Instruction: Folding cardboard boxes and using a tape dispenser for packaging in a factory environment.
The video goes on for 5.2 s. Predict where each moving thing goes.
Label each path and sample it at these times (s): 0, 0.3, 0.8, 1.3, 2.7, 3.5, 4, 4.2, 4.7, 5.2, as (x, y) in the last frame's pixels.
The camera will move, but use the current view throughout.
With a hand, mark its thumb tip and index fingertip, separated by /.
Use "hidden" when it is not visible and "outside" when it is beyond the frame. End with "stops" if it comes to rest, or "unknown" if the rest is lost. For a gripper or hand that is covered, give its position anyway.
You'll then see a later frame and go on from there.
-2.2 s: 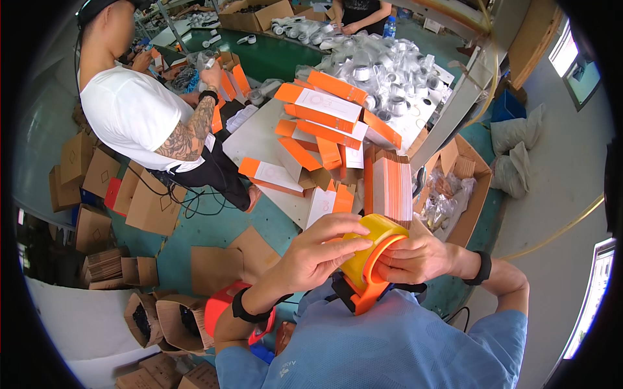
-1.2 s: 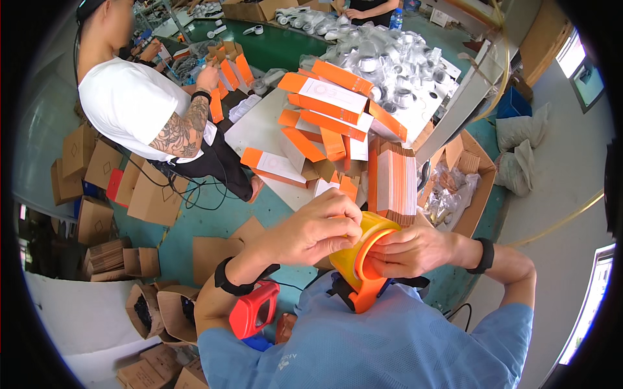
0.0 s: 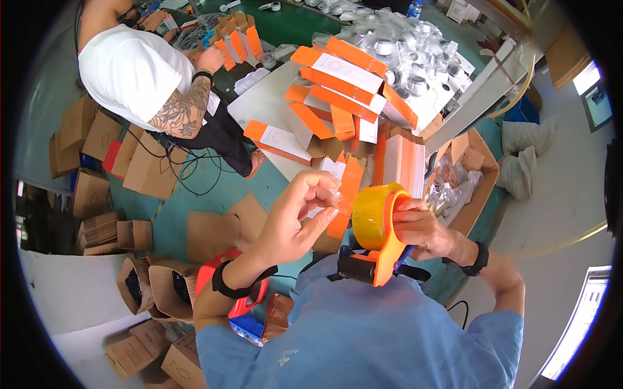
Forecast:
orange tape dispenser with yellow tape roll: (378, 231) (390, 228) (396, 232) (399, 231) (358, 232) (344, 234) (341, 234) (344, 230) stops
left hand: (331, 210)/(330, 191) (329, 212)/(330, 182) (379, 231)/(380, 212) (379, 241)/(379, 208) (364, 257)/(359, 238) (357, 261)/(346, 247) (355, 266)/(348, 254) (354, 263)/(348, 250) (356, 263)/(350, 249) (356, 259)/(353, 248)
right hand: (407, 246)/(391, 238) (407, 237)/(400, 235) (416, 238)/(410, 240) (413, 240)/(407, 241) (401, 248)/(404, 219) (366, 247)/(373, 239) (364, 252)/(375, 241) (366, 247)/(378, 238) stops

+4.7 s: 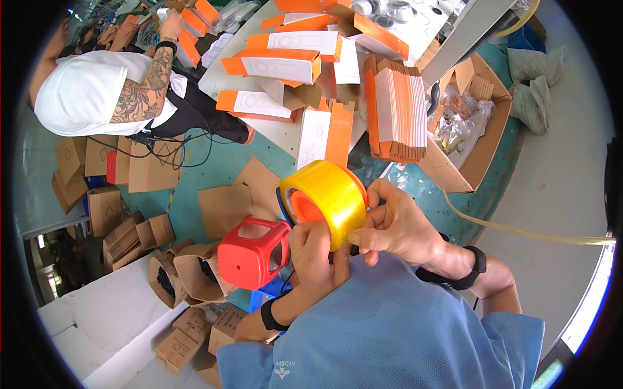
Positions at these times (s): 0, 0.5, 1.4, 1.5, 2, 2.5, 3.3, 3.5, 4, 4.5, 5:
orange tape dispenser with yellow tape roll: (324, 203) (322, 200) (326, 201) (329, 200) (330, 192) (322, 196) (315, 184) (313, 185) (299, 166) (304, 169) (312, 173)
left hand: (347, 237)/(336, 224) (346, 234)/(339, 223) (347, 234)/(334, 219) (350, 234)/(335, 217) (353, 225)/(338, 215) (349, 224)/(329, 212) (340, 210)/(320, 200) (340, 213)/(323, 198) (333, 195)/(303, 175) (335, 193)/(309, 178) (345, 202)/(319, 186)
right hand: (348, 233)/(371, 211) (347, 233)/(371, 209) (349, 231)/(369, 207) (356, 229)/(370, 201) (354, 224)/(360, 216) (363, 206)/(366, 194) (352, 195)/(355, 181) (347, 194)/(352, 188) (330, 220)/(334, 214) (339, 191)/(356, 185) (338, 189)/(340, 170)

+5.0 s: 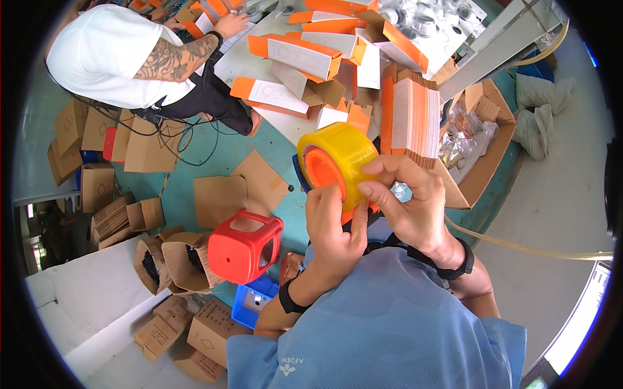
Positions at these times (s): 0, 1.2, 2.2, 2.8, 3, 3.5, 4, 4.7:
orange tape dispenser with yellow tape roll: (337, 168) (339, 170) (342, 174) (346, 177) (348, 176) (353, 182) (366, 188) (372, 210)
left hand: (364, 201)/(341, 183) (361, 208)/(346, 188) (364, 211)/(350, 192) (368, 213)/(352, 191) (368, 209)/(352, 192) (367, 207)/(348, 179) (369, 208)/(361, 168) (366, 201)/(372, 176)
right hand: (364, 187)/(368, 167) (359, 205)/(362, 186) (363, 210)/(368, 187) (370, 193)/(373, 188) (376, 194)/(377, 191) (394, 207)/(399, 210) (390, 187)/(385, 184) (364, 180)/(355, 166)

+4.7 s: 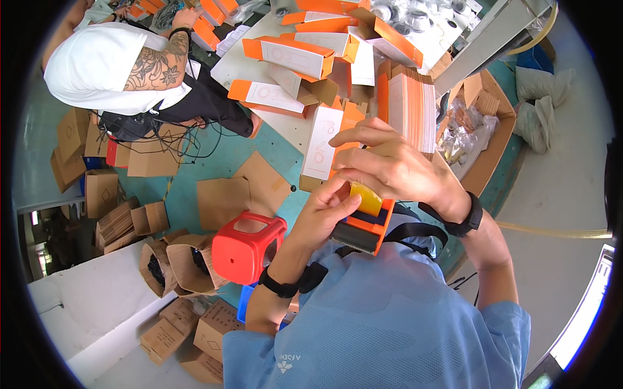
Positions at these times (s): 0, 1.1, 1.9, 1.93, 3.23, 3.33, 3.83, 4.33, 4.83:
orange tape dispenser with yellow tape roll: (365, 206) (377, 210) (383, 195) (387, 195) (396, 196) (393, 195) (391, 190) (396, 187) (392, 182)
left hand: (360, 198)/(366, 172) (352, 226)/(357, 220) (356, 270)/(358, 267) (356, 271)/(358, 267) (375, 186)/(373, 155) (380, 183)/(380, 156) (368, 187)/(364, 173) (377, 192)/(378, 157) (370, 190)/(366, 163)
right hand: (356, 176)/(346, 162) (378, 238)/(383, 200) (385, 220)/(384, 195) (386, 220)/(386, 196) (400, 218)/(391, 195) (401, 218)/(390, 198) (404, 206)/(392, 195) (407, 202)/(396, 192) (407, 192)/(400, 189)

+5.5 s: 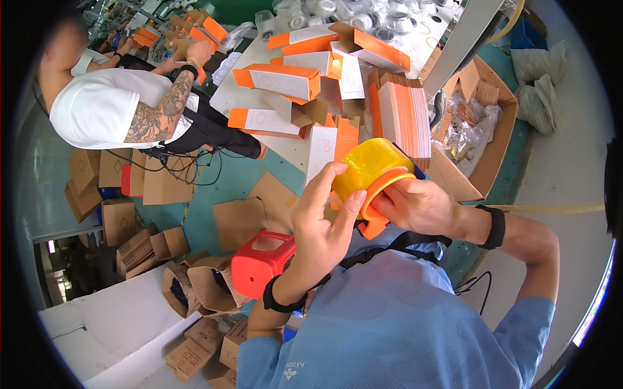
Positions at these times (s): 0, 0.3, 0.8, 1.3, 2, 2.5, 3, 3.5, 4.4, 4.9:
orange tape dispenser with yellow tape roll: (375, 183) (377, 185) (378, 183) (381, 183) (380, 189) (387, 198) (386, 196) (386, 201) stops
left hand: (360, 192)/(342, 165) (362, 193)/(346, 166) (363, 193)/(349, 162) (366, 198)/(358, 181) (341, 177)/(339, 175) (351, 194)/(347, 193) (346, 188)/(349, 177) (356, 189)/(354, 198) (355, 186)/(357, 182) (358, 182)/(359, 181)
right hand: (395, 198)/(381, 187) (396, 198)/(381, 189) (397, 198)/(381, 186) (397, 193)/(382, 188) (397, 197)/(392, 190) (401, 204)/(394, 200) (404, 208)/(398, 201) (408, 214)/(406, 210) (409, 213)/(407, 208) (404, 213)/(398, 207)

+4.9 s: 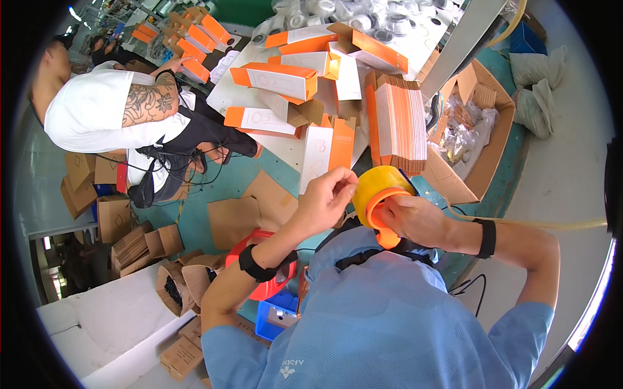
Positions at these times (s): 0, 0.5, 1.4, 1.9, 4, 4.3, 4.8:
orange tape dispenser with yellow tape roll: (385, 201) (378, 195) (382, 207) (389, 199) (382, 191) (380, 185) (381, 190)
left hand: (352, 183)/(353, 182) (355, 167)/(344, 172) (350, 200)/(344, 199) (355, 196)/(354, 191) (347, 205)/(343, 188) (341, 197)/(331, 186) (338, 204)/(333, 207)
right hand: (399, 215)/(392, 209) (398, 210)/(395, 205) (401, 217)/(401, 216) (411, 212)/(402, 205) (391, 219)/(377, 204) (394, 209)/(378, 197) (396, 207)/(381, 198)

